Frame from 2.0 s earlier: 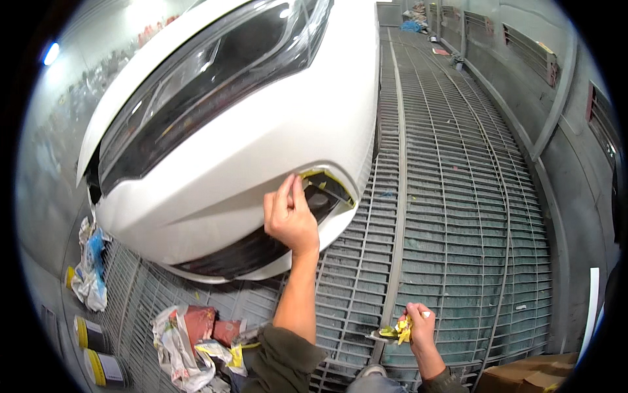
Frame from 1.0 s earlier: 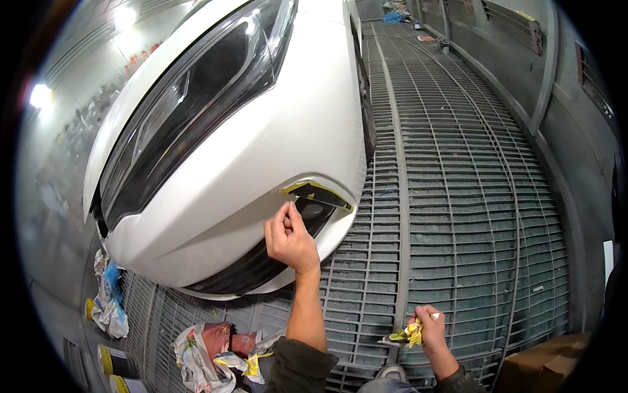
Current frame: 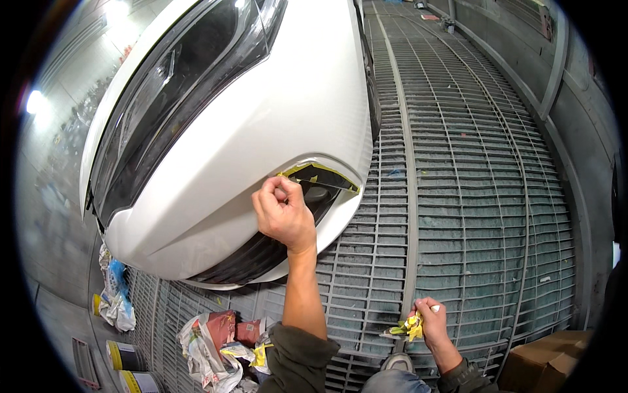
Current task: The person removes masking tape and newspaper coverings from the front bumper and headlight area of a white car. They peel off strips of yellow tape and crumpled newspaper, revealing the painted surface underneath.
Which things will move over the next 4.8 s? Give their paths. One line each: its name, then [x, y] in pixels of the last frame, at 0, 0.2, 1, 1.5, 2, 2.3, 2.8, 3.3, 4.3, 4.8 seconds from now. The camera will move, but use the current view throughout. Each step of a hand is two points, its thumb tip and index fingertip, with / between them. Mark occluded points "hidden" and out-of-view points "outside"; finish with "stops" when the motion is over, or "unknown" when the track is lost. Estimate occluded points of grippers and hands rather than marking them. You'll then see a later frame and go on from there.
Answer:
crumpled wad of yellow masking tape: [409, 326] [407, 327] [397, 246] [419, 288] [414, 299] [404, 291] [371, 231] [350, 194] [343, 199] [346, 204]
strip of yellow masking tape: [314, 165] [307, 169] [366, 200] [387, 224] hidden hidden hidden hidden hidden hidden
left hand: [283, 181]/[280, 183] [295, 190]/[293, 193] [401, 246]/[396, 242] [395, 247]/[398, 259] [407, 278]/[406, 284] [389, 276]/[388, 278] [342, 255]/[346, 252] [314, 273]/[320, 270] [318, 274]/[325, 272] [322, 199]/[337, 201]
right hand: [418, 301]/[414, 310] [416, 301]/[413, 310] [385, 220]/[387, 225] [413, 262]/[414, 271] [422, 285]/[423, 258] [419, 266]/[414, 265] [363, 200]/[367, 191] [340, 168]/[345, 163] [339, 174]/[345, 171] [338, 181]/[342, 180]

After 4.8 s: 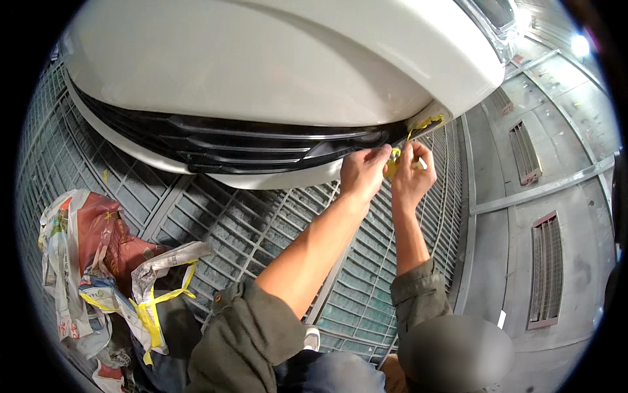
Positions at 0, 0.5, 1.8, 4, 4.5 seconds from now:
left hand: [388, 147]/[390, 158] [405, 140]/[401, 138] [407, 142]/[404, 137] [389, 136]/[385, 134] [391, 139]/[387, 136]
right hand: [407, 146]/[406, 147] [409, 155]/[413, 139] [408, 158]/[409, 137] [396, 156]/[405, 132] [400, 156]/[411, 133]

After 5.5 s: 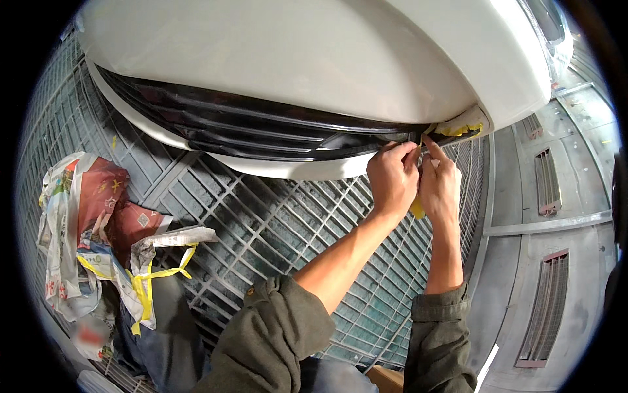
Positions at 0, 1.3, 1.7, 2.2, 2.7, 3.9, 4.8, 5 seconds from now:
crumpled wad of yellow masking tape: [417, 208] [424, 290] [424, 295] [443, 261] hidden [435, 299] [422, 295] [415, 305]
strip of yellow masking tape: [452, 130] [460, 133] [463, 132] [470, 152] [482, 146] [468, 252] [461, 262] [453, 267]
left hand: [415, 152]/[413, 146] [441, 134]/[440, 138] [452, 143]/[457, 151] [463, 175]/[468, 180] [479, 206]/[480, 200] [473, 138]/[463, 137] [421, 191]/[420, 189] [436, 146]/[435, 144]
right hand: [428, 159]/[427, 140] [454, 271]/[452, 276] [452, 273]/[452, 278] [482, 223]/[461, 211] [483, 166]/[474, 181] [462, 268]/[451, 279] [454, 274]/[445, 275] [446, 279]/[435, 282]

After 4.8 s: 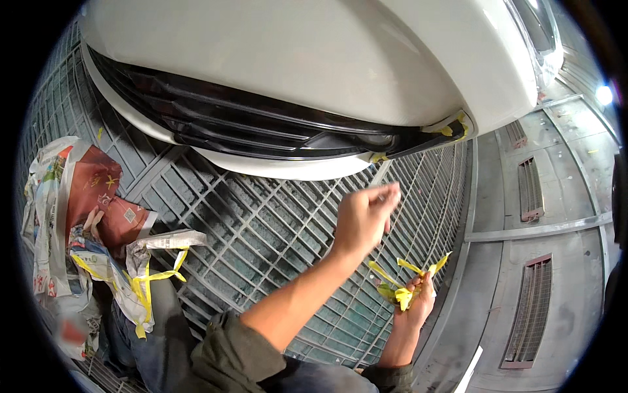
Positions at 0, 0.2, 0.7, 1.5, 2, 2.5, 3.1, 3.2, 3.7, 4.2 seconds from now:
crumpled wad of yellow masking tape: [401, 295] [394, 304] [396, 308] [397, 306] [395, 305] [394, 308] [395, 311] [395, 312] [421, 265] [395, 304]
strip of yellow masking tape: [444, 128] [444, 128] [444, 128] [444, 128] [456, 129] [459, 130] [468, 141] [469, 142] [452, 253] [438, 269]
left hand: [400, 194]/[399, 193] [416, 152]/[416, 150] [422, 134]/[428, 145] [425, 131]/[426, 140] [437, 139]/[438, 149] [449, 147]/[450, 162] [453, 176]/[463, 185] [452, 182]/[462, 186] [426, 278]/[423, 279] [407, 259]/[391, 232]
right hand: [433, 275]/[424, 276] [424, 280]/[414, 282] [427, 281]/[416, 284] [426, 279]/[416, 282] [423, 278]/[412, 281] [421, 280]/[411, 285] [420, 281]/[410, 284] [421, 280]/[410, 282] [437, 267]/[416, 254] [426, 286]/[419, 280]

